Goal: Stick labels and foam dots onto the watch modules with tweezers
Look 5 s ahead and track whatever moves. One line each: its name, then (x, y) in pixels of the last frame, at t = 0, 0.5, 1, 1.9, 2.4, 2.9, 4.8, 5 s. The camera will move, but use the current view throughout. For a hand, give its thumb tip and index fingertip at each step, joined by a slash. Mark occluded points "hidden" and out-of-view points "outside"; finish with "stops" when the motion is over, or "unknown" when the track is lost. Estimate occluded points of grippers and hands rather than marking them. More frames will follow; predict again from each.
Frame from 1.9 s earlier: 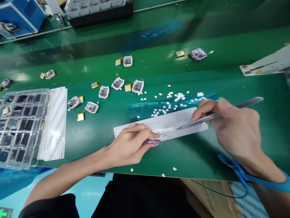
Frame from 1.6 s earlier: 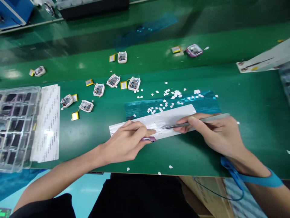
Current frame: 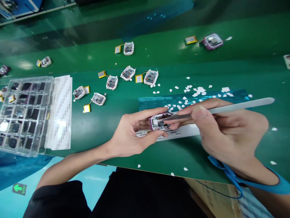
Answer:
metal tweezers: (217, 110) (216, 110) (201, 118) (180, 129) hidden hidden hidden hidden
purple watch module with battery: (160, 122) (160, 122) (144, 110) (144, 123) (118, 78) (133, 101) (138, 108) (137, 108)
left hand: (167, 134)/(171, 111) (165, 133)/(170, 111) (144, 114)/(152, 105) (136, 121)/(142, 122) (119, 81)/(125, 88) (142, 102)/(127, 108) (147, 109)/(131, 112) (148, 106)/(129, 111)
right hand: (189, 105)/(172, 115) (188, 107)/(177, 122) unknown

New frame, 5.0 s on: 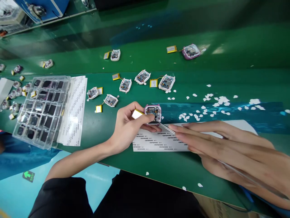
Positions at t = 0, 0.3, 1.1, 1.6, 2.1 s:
metal tweezers: hidden (222, 158) (226, 155) (242, 174) (254, 173)
purple watch module with battery: (153, 113) (154, 114) (154, 108) (89, 54) hidden
white watch module with battery: (115, 55) (115, 55) (115, 55) (115, 55) (106, 55)
left hand: (166, 113)/(144, 116) (169, 114)/(144, 117) (168, 115)/(154, 107) (92, 57)/(91, 54) (109, 58)/(112, 52)

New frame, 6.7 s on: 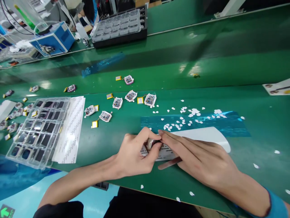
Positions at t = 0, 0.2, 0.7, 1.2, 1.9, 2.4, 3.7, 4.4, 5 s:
metal tweezers: (170, 163) (182, 156) (176, 132) (194, 137) (218, 145) (225, 136) (219, 134) (180, 145) (204, 146)
white watch module with battery: (153, 144) (155, 145) (156, 147) (165, 155) (172, 157) (173, 158) (153, 138) (144, 139) (114, 105)
left hand: (157, 143)/(157, 142) (158, 142)/(155, 144) (159, 144)/(158, 141) (173, 156)/(174, 155) (168, 155)/(170, 157) (169, 156)/(173, 157) (153, 136)/(160, 129) (139, 143)/(147, 142) (125, 107)/(129, 110)
right hand: (178, 145)/(160, 137) (173, 141)/(158, 137) (159, 140)/(159, 145) unknown

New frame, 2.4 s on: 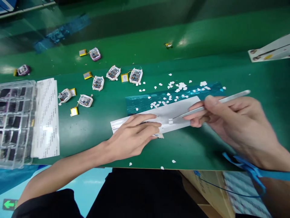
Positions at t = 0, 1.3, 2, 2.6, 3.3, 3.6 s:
metal tweezers: (211, 105) (207, 102) (165, 121) (191, 118) (153, 144) (150, 143)
white watch module with battery: (158, 135) (135, 118) (127, 120) hidden (95, 101) (97, 103)
left hand: (155, 133)/(158, 134) (137, 116)/(145, 107) (124, 125)/(133, 123) (98, 83)/(106, 88) (118, 102)/(105, 109) (120, 103)/(106, 112)
right hand: (199, 99)/(190, 115) (175, 100)/(159, 107) (150, 117)/(137, 115) (173, 117)/(159, 101) (151, 129)/(130, 122) (150, 130)/(124, 126)

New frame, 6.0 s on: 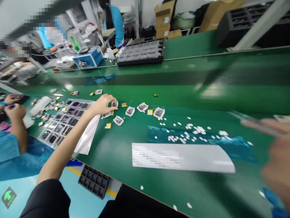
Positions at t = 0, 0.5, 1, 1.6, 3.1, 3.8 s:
metal tweezers: hidden (263, 141) (239, 144) (258, 141) (289, 123) outside
blue film strip with white dots: (199, 139) (199, 139) (186, 140) (198, 141) (214, 118) (208, 76)
white label backing sheet: (182, 157) (189, 177) (182, 174) stops
left hand: (116, 106)/(116, 101) (160, 179)/(166, 176) (160, 144)/(161, 134) (164, 144)/(167, 139) (186, 124)/(179, 126) (185, 93)/(180, 85)

